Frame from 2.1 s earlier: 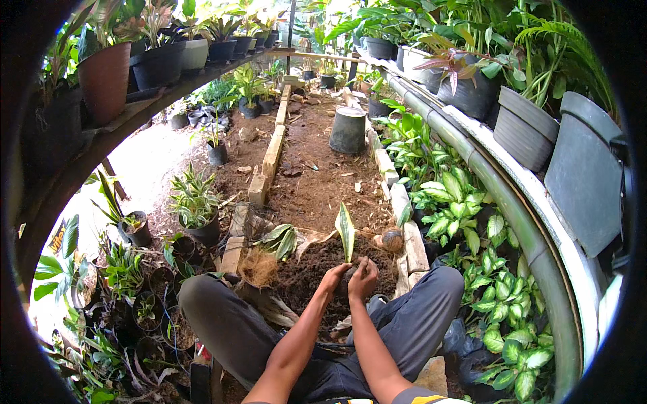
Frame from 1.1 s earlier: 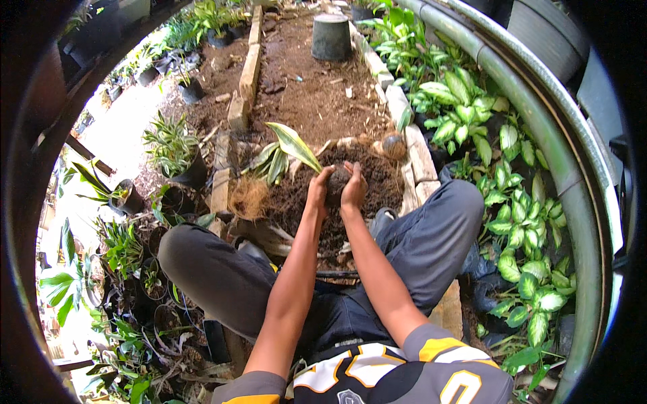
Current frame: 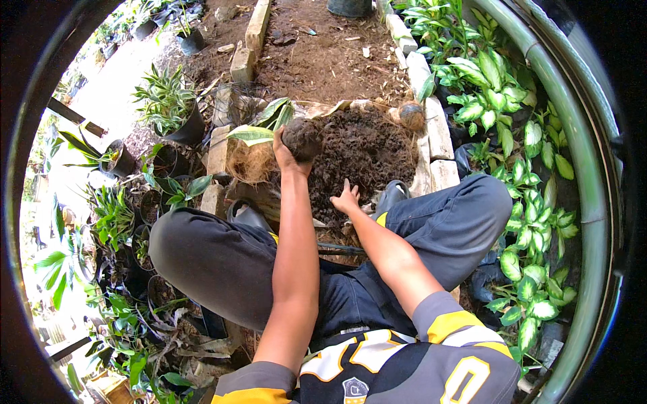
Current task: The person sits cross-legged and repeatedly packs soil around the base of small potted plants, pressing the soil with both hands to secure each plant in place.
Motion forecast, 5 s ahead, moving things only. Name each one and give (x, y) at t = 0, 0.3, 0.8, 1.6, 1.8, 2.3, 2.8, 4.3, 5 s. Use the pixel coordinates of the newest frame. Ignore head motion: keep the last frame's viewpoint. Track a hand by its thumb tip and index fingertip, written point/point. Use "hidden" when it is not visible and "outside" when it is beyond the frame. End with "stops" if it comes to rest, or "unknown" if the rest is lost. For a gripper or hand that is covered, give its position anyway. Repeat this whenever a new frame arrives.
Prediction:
soil ball with snake plant leaf: (301, 138) (294, 138) (298, 142) (299, 143) (300, 142) (306, 142) (314, 143) (346, 146) (361, 155)
handful of dark soil: hidden hidden hidden (338, 190) (343, 180) (349, 165) (351, 159) hidden hidden
left hand: (280, 125)/(297, 117) (271, 128)/(288, 118) (277, 128)/(292, 121) (277, 130)/(292, 123) (278, 129)/(295, 121) (284, 129)/(300, 122) (293, 126)/(308, 123) (333, 132)/(336, 130) (349, 137)/(357, 138)
right hand: (333, 197)/(347, 181) (330, 197)/(348, 178) (323, 202)/(340, 183) (342, 179)/(342, 180) (351, 168)/(343, 170) (356, 152)/(352, 151) (357, 149)/(353, 147) (356, 138)/(365, 130) (394, 137)/(372, 130)

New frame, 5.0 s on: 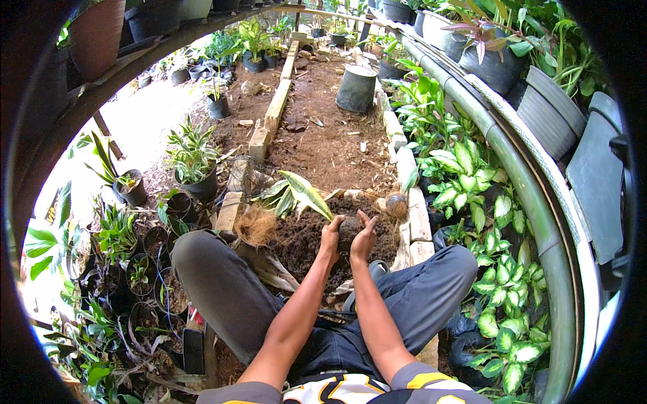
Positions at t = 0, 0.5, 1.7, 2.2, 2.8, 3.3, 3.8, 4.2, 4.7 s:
left hand: (341, 216)/(347, 218) (331, 212)/(341, 216) (365, 246)/(366, 231) (362, 246)/(363, 232) (358, 243)/(362, 224) (354, 239)/(357, 226) (349, 207)/(347, 220) (347, 218)/(354, 224) (336, 203)/(340, 218)
right hand: (376, 217)/(360, 213) (382, 211)/(359, 209) (377, 226)/(367, 223) (362, 226)/(351, 223) (360, 226)/(350, 223) (360, 228)/(350, 225) (365, 218)/(352, 216) (382, 225)/(374, 218) (363, 213)/(346, 211)

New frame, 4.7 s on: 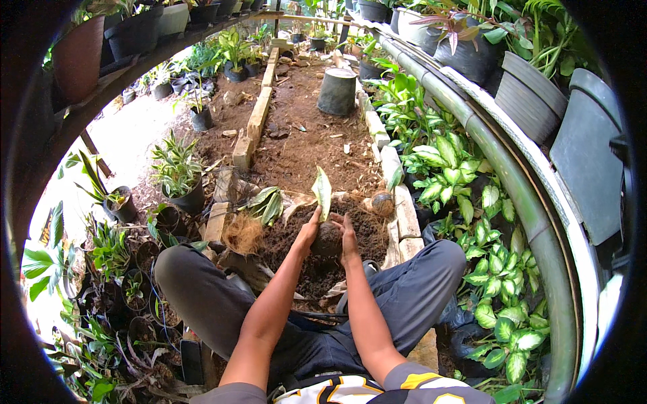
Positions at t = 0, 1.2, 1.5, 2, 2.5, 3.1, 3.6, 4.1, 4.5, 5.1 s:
soil ball with snake plant leaf: (327, 238) (337, 243) (341, 243) (339, 240) (336, 244) (341, 237) (338, 237) (327, 228) (340, 231) (337, 241)
left hand: (319, 207)/(325, 221) (339, 233)/(340, 228) (354, 231)/(345, 217) (351, 243)/(351, 233) (345, 243)/(348, 234) (339, 216)/(338, 220) (348, 216)/(338, 220) (307, 209)/(328, 211) (326, 205)/(337, 211) (338, 225)/(339, 227)
right hand: (348, 214)/(330, 214) (347, 227)/(337, 227) (349, 226)/(337, 223) (347, 228)/(337, 223) (345, 229)/(336, 227) (350, 226)/(341, 226) (349, 224)/(343, 224) (364, 211)/(359, 208) (358, 219)/(345, 215) (360, 227)/(354, 226)

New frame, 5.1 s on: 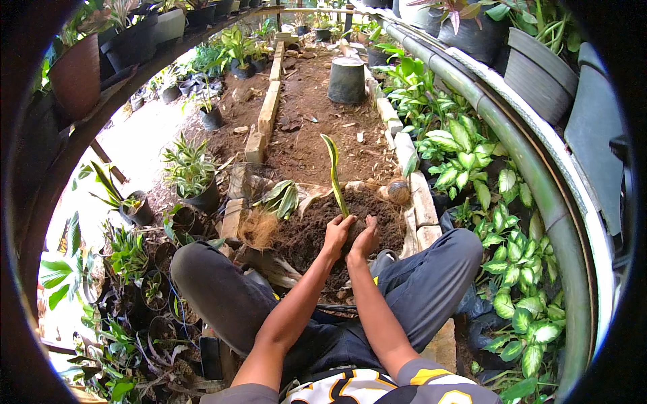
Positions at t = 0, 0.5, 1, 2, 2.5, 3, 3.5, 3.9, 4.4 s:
soil ball with snake plant leaf: (352, 232) (341, 231) (303, 201) (295, 202) (294, 205) (296, 205) (298, 207) (295, 208) (293, 205)
left hand: (352, 216)/(354, 218) (333, 212)/(342, 215) (284, 187)/(300, 180) (273, 193)/(291, 182) stops
right hand: (375, 217)/(369, 216) (361, 207)/(354, 203) (357, 228)/(353, 233) (316, 271)/(335, 260) (318, 283)/(332, 262) (318, 280)/(332, 262) (326, 280)/(333, 262) (338, 271)/(342, 262) (345, 250)/(347, 249)

